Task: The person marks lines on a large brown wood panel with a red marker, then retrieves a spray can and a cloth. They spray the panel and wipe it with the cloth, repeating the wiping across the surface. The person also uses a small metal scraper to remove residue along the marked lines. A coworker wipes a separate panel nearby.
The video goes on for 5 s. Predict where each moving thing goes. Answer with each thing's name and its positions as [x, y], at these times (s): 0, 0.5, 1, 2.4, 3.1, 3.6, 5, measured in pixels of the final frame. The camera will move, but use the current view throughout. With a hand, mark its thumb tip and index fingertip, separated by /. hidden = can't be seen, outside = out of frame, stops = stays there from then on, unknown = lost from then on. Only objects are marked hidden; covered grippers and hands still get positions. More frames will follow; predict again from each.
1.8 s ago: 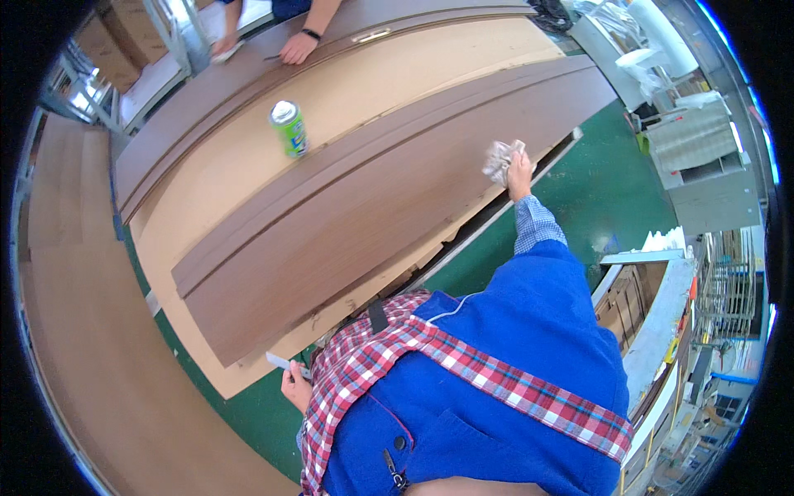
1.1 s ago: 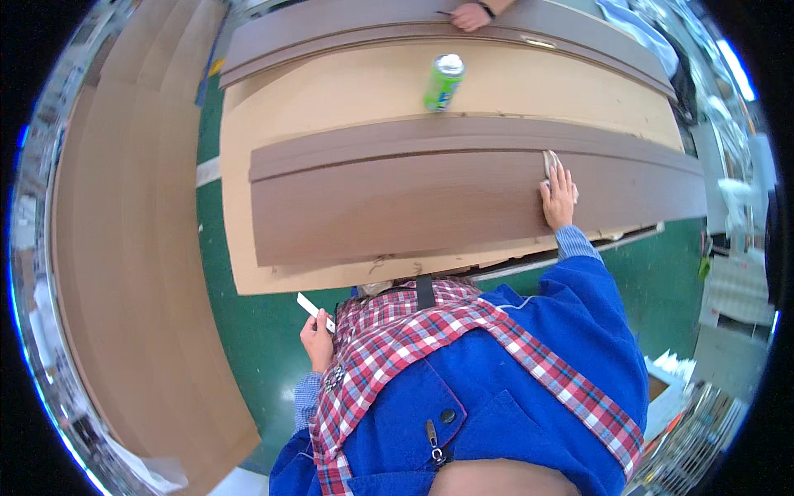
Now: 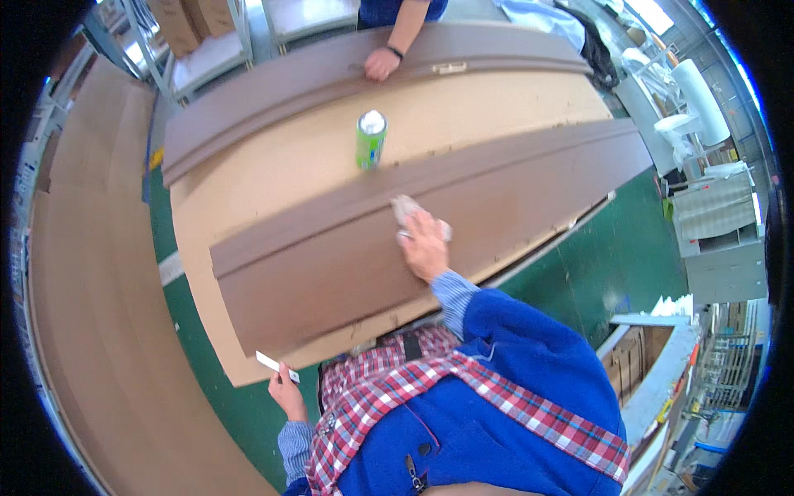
white wiping cloth: [414, 217] [516, 205] [325, 216] [508, 185] [380, 211] [372, 234] [367, 189]
small metal scraper blade: [274, 365] [296, 381] [296, 402] [291, 380] hidden hidden [269, 281]
left hand: [279, 375]/[291, 383] [309, 381]/[316, 383] [308, 404]/[314, 399] [305, 372]/[308, 389] [283, 358]/[288, 378] [264, 306]/[264, 327] [264, 285]/[262, 290]
right hand: [409, 243]/[414, 220] [508, 207]/[515, 197] [320, 241]/[318, 215] [497, 198]/[506, 184] [370, 238]/[378, 212] [364, 263]/[368, 237] [357, 201]/[361, 201]

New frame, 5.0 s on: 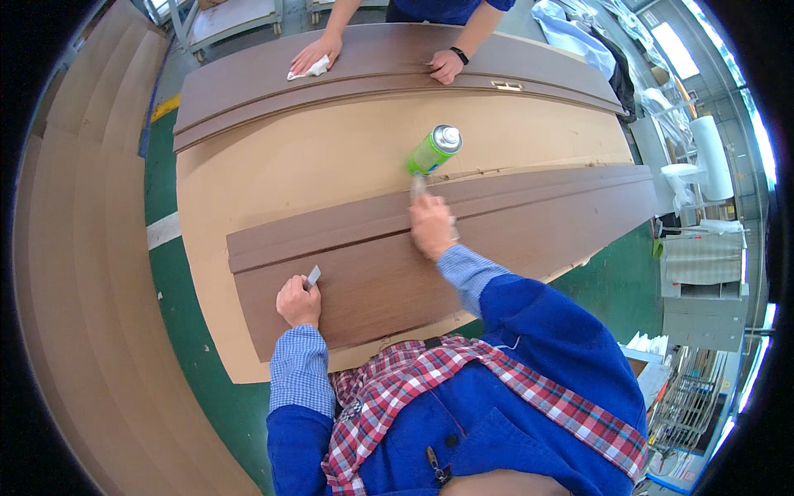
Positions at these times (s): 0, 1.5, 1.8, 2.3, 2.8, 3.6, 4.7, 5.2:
white wiping cloth: [424, 202] [278, 227] [366, 202] [312, 217] [275, 220] [499, 208] [389, 303] [389, 303]
small metal scraper blade: [313, 277] [324, 271] [325, 270] [330, 268] [316, 271] [300, 273] [420, 355] [484, 331]
left hand: [306, 280]/[304, 285] [315, 276]/[312, 280] [317, 274]/[314, 279] [321, 273]/[317, 278] [311, 275]/[308, 280] [300, 276]/[296, 282] [406, 335]/[432, 342] [439, 318]/[422, 296]
right hand: [413, 212]/[416, 212] [297, 242]/[284, 233] [366, 213]/[360, 197] [315, 221]/[307, 210] [289, 242]/[279, 232] [467, 213]/[493, 200] [421, 365]/[424, 344] [480, 350]/[497, 332]

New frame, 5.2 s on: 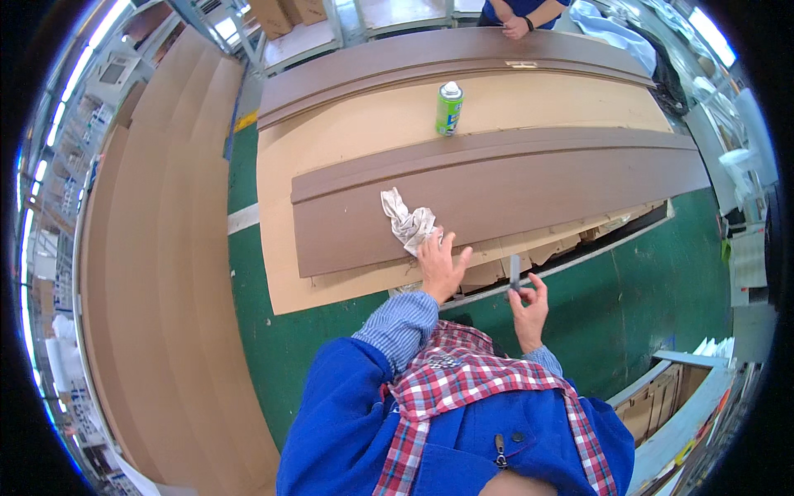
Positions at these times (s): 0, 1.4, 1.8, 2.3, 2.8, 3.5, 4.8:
white wiping cloth: [409, 223] [364, 234] [523, 210] [535, 228] [466, 227] [643, 208] [661, 154]
small metal scraper blade: [515, 273] [499, 331] [546, 328] [588, 318] [600, 323] [612, 336] [659, 309]
left hand: [467, 254]/[451, 233] [364, 260]/[365, 226] [510, 244]/[515, 227] [493, 203]/[497, 200] [448, 226]/[439, 192] [624, 222]/[627, 216] [652, 172]/[648, 155]
right hand: [511, 293]/[529, 276] [493, 347]/[510, 335] [541, 344]/[554, 333] [584, 332]/[594, 325] [594, 335]/[604, 330] [607, 345]/[613, 344] [656, 315]/[659, 315]

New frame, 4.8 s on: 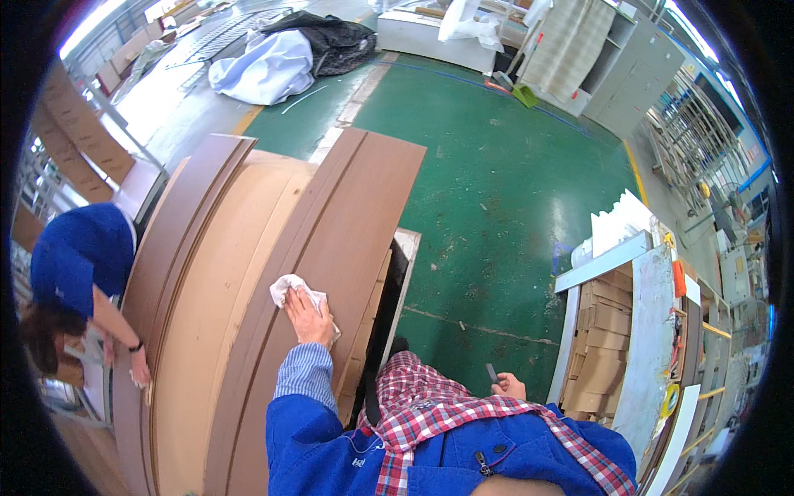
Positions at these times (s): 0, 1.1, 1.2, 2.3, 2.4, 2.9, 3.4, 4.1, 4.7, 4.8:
white wiping cloth: [295, 293] [367, 140] [367, 139] [290, 468] outside [305, 477] [312, 477] [312, 478] [299, 465] [301, 465]
small metal scraper blade: [493, 373] [515, 259] [518, 259] hidden hidden [361, 227] [340, 226] stops
left hand: [321, 302]/[297, 289] [385, 154]/[372, 140] [386, 152]/[374, 138] [309, 464]/[298, 468] outside [306, 448]/[293, 459] [311, 452]/[297, 461] [314, 454]/[293, 462] [299, 451]/[289, 467] [296, 451]/[288, 468]
right hand: [493, 387]/[499, 376] [519, 268]/[522, 262] [522, 267]/[525, 261] [470, 253]/[466, 242] [473, 254]/[469, 244] [376, 233]/[370, 221] [348, 233]/[346, 216] stops

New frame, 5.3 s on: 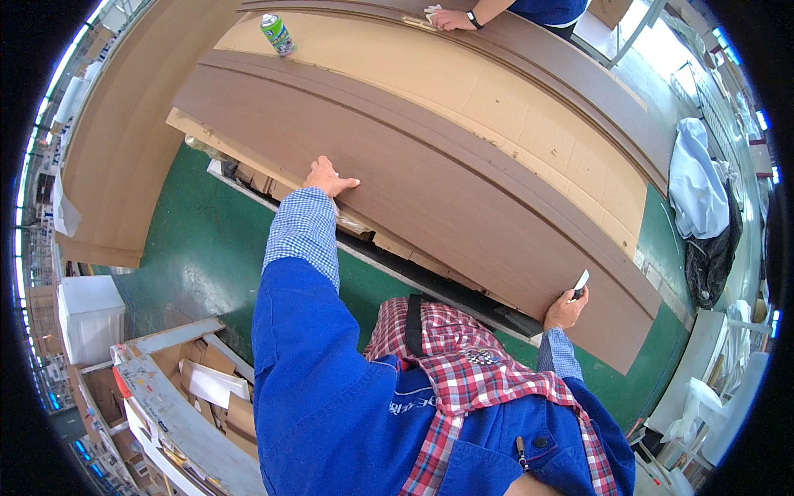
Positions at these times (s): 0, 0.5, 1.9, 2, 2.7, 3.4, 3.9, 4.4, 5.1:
white wiping cloth: [335, 194] [335, 206] [398, 212] [396, 211] [394, 210] [401, 206] [520, 295] [428, 206] [430, 202]
small metal scraper blade: [581, 283] [583, 288] [573, 279] [572, 278] [593, 295] stops
left hand: [355, 185]/[328, 163] [353, 184]/[327, 160] [425, 245]/[427, 218] [423, 244]/[427, 217] [443, 248]/[426, 215] [437, 220]/[431, 202] [533, 330]/[540, 326] [467, 190]/[444, 178] [466, 184]/[443, 175]
right hand: [572, 291]/[586, 286] [574, 295]/[587, 291] [564, 285]/[578, 282] [562, 284]/[576, 282] [584, 301]/[597, 299] stops

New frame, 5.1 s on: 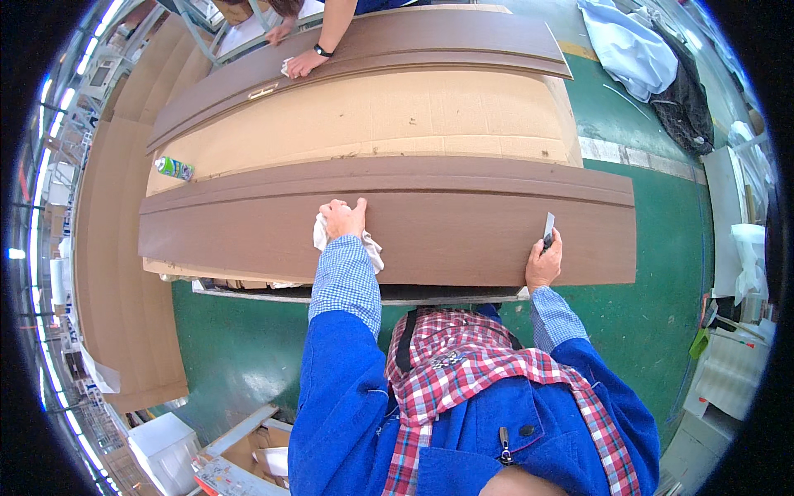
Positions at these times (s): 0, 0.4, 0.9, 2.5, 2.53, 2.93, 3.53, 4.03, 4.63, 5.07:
white wiping cloth: [341, 236] [423, 225] [466, 324] outside outside outside outside outside hidden hidden
small metal scraper blade: [548, 229] [551, 229] [525, 222] outside outside outside outside outside hidden hidden
left hand: [361, 202]/[341, 205] [455, 233]/[455, 230] [472, 296]/[467, 296] outside outside outside outside outside outside outside
right hand: [541, 242]/[555, 230] [542, 239]/[557, 226] [522, 229]/[529, 210] outside outside outside outside outside outside outside

